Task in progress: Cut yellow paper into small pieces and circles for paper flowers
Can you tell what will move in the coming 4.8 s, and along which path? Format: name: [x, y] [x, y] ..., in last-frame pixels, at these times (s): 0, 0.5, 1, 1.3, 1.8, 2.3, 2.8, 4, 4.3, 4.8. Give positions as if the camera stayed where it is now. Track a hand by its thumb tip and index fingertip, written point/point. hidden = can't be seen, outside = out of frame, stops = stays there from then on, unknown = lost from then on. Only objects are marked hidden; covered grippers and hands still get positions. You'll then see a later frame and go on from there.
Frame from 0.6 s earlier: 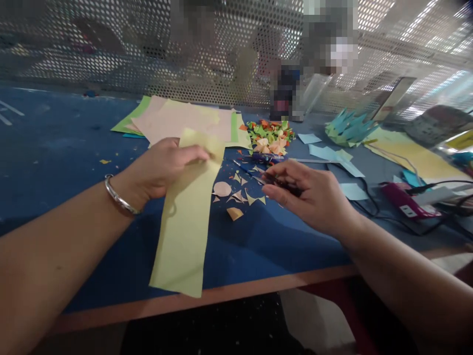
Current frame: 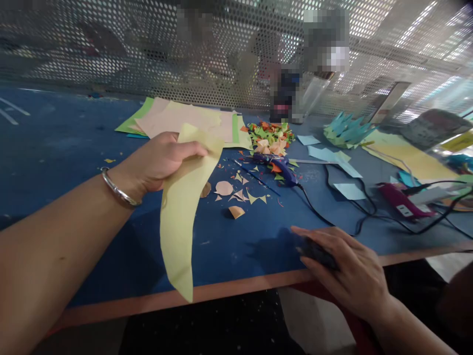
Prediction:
long yellow paper sheet: [183, 202] [181, 219] [179, 241] [175, 237] [173, 236] [166, 230] [175, 221] [177, 220] [179, 220] [184, 225]
dark thread snips: [314, 250] [317, 274] [305, 242] [297, 233] [296, 218] [253, 153] [253, 155] [249, 164] stops
right hand: [304, 257]/[301, 235] [316, 278]/[304, 255] [299, 199]/[297, 202] [286, 229]/[298, 224] [296, 221]/[300, 228] [253, 152]/[243, 163] [244, 161]/[240, 162] [240, 173]/[241, 178] [242, 172]/[242, 178] [242, 174]/[243, 182]

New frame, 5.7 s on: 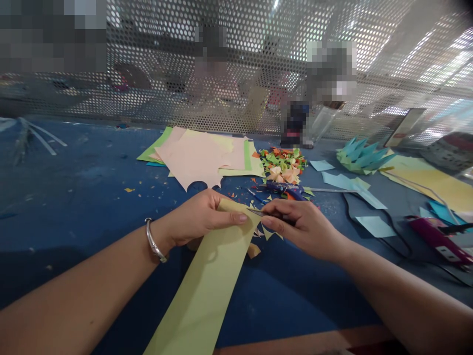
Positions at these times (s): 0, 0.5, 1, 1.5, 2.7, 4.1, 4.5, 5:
long yellow paper sheet: [208, 283] [208, 287] [209, 290] [211, 290] [217, 285] [222, 293] [221, 295] [222, 297]
left hand: [252, 220]/[252, 231] [253, 224]/[255, 235] [256, 227]/[256, 237] [258, 230]/[258, 240] [255, 221]/[255, 235] [259, 226]/[251, 245] [261, 234]/[249, 248] [262, 242]/[240, 251]
right hand: [262, 219]/[264, 226] [261, 222]/[263, 228] [260, 224]/[263, 230] [261, 224]/[265, 231] [265, 222]/[267, 229] [264, 226]/[267, 231] [263, 227]/[265, 232] [263, 230]/[266, 234]

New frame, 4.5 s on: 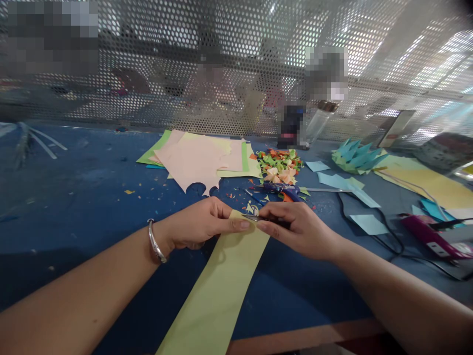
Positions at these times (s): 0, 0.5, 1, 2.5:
long yellow paper sheet: [219, 289] [220, 290] [218, 293] [217, 299]
left hand: [256, 231]/[245, 245] [257, 238]/[236, 247] [258, 240]/[235, 251] [260, 243]/[231, 250]

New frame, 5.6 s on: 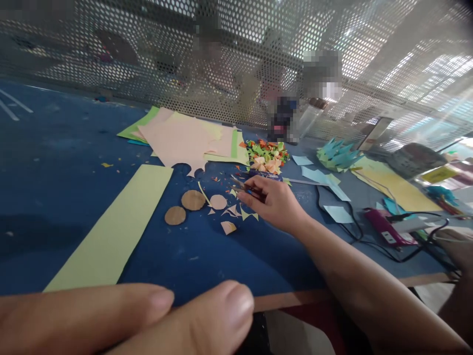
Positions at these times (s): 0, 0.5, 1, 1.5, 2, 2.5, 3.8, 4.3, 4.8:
dark thread snips: [252, 190] [252, 190] [255, 189] [254, 195] [253, 203] [254, 203] [255, 211] [260, 214] [263, 215]
small folded orange-yellow paper fan: [228, 228] [228, 228] [228, 228] [228, 228] [236, 210] [230, 202] [237, 191] [238, 192] [235, 195]
right hand: [240, 195]/[246, 196] [241, 194]/[248, 195] [247, 193]/[253, 194] [245, 201]/[255, 204] [245, 208]/[250, 205] [240, 205]/[237, 209] [246, 194]/[244, 199] stops

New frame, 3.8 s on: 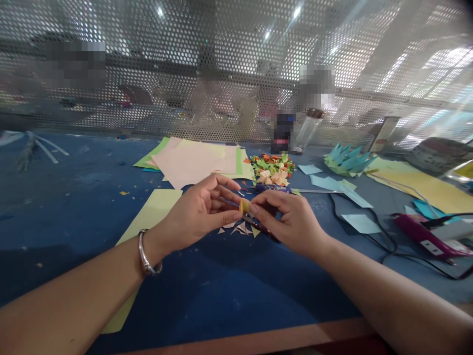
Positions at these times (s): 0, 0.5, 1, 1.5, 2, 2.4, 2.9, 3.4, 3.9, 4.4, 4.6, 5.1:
dark thread snips: [264, 226] [270, 229] [273, 230] [267, 215] [266, 216] [266, 216] [267, 218] [267, 220] [266, 222] [261, 221] stops
thin yellow paper sliver: [214, 213] [214, 213] [214, 213] [214, 213] [214, 213] [214, 212] [233, 211] [234, 213] [240, 204] [239, 208] [240, 212] [240, 216]
small folded orange-yellow paper fan: [245, 207] [245, 208] [243, 211] [237, 236] stops
left hand: [242, 215]/[237, 192] [242, 215]/[242, 200] [241, 213]/[242, 206] [205, 198]/[213, 200] [210, 202]/[206, 203] [212, 197]/[209, 202] [231, 192]/[227, 189] [236, 200]/[231, 195] [245, 209]/[236, 192] [248, 212]/[236, 195] [247, 218]/[238, 198] [249, 221]/[242, 199]
right hand: [253, 209]/[251, 215] [255, 208]/[253, 216] [255, 211]/[253, 218] [253, 216]/[254, 225] [254, 218]/[255, 226] [254, 217]/[254, 226] [256, 216]/[250, 215] [248, 227]/[238, 226] [250, 220]/[246, 221] [247, 221]/[242, 223] [246, 220]/[242, 221] [244, 222]/[246, 221]

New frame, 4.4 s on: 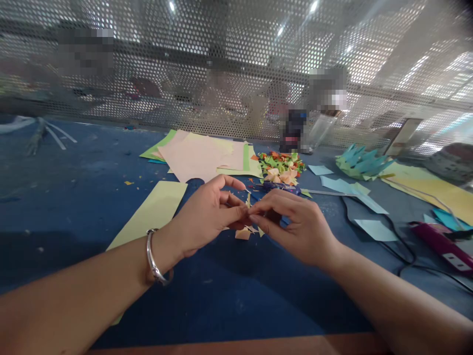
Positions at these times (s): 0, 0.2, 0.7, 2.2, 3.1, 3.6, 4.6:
thin yellow paper sliver: [248, 203] [249, 207] [249, 211] [253, 211] [256, 214] [247, 199] [248, 200]
left hand: [258, 208]/[245, 190] [257, 214]/[247, 192] [259, 218]/[252, 194] [260, 223]/[256, 198] [258, 223]/[257, 207] [252, 208]/[248, 201] [257, 209]/[252, 207]
right hand: [256, 218]/[252, 219] [256, 217]/[251, 218] [253, 218]/[255, 217] [254, 216]/[258, 206] [262, 207]/[263, 200] [275, 211]/[276, 213] [282, 188]/[283, 187]

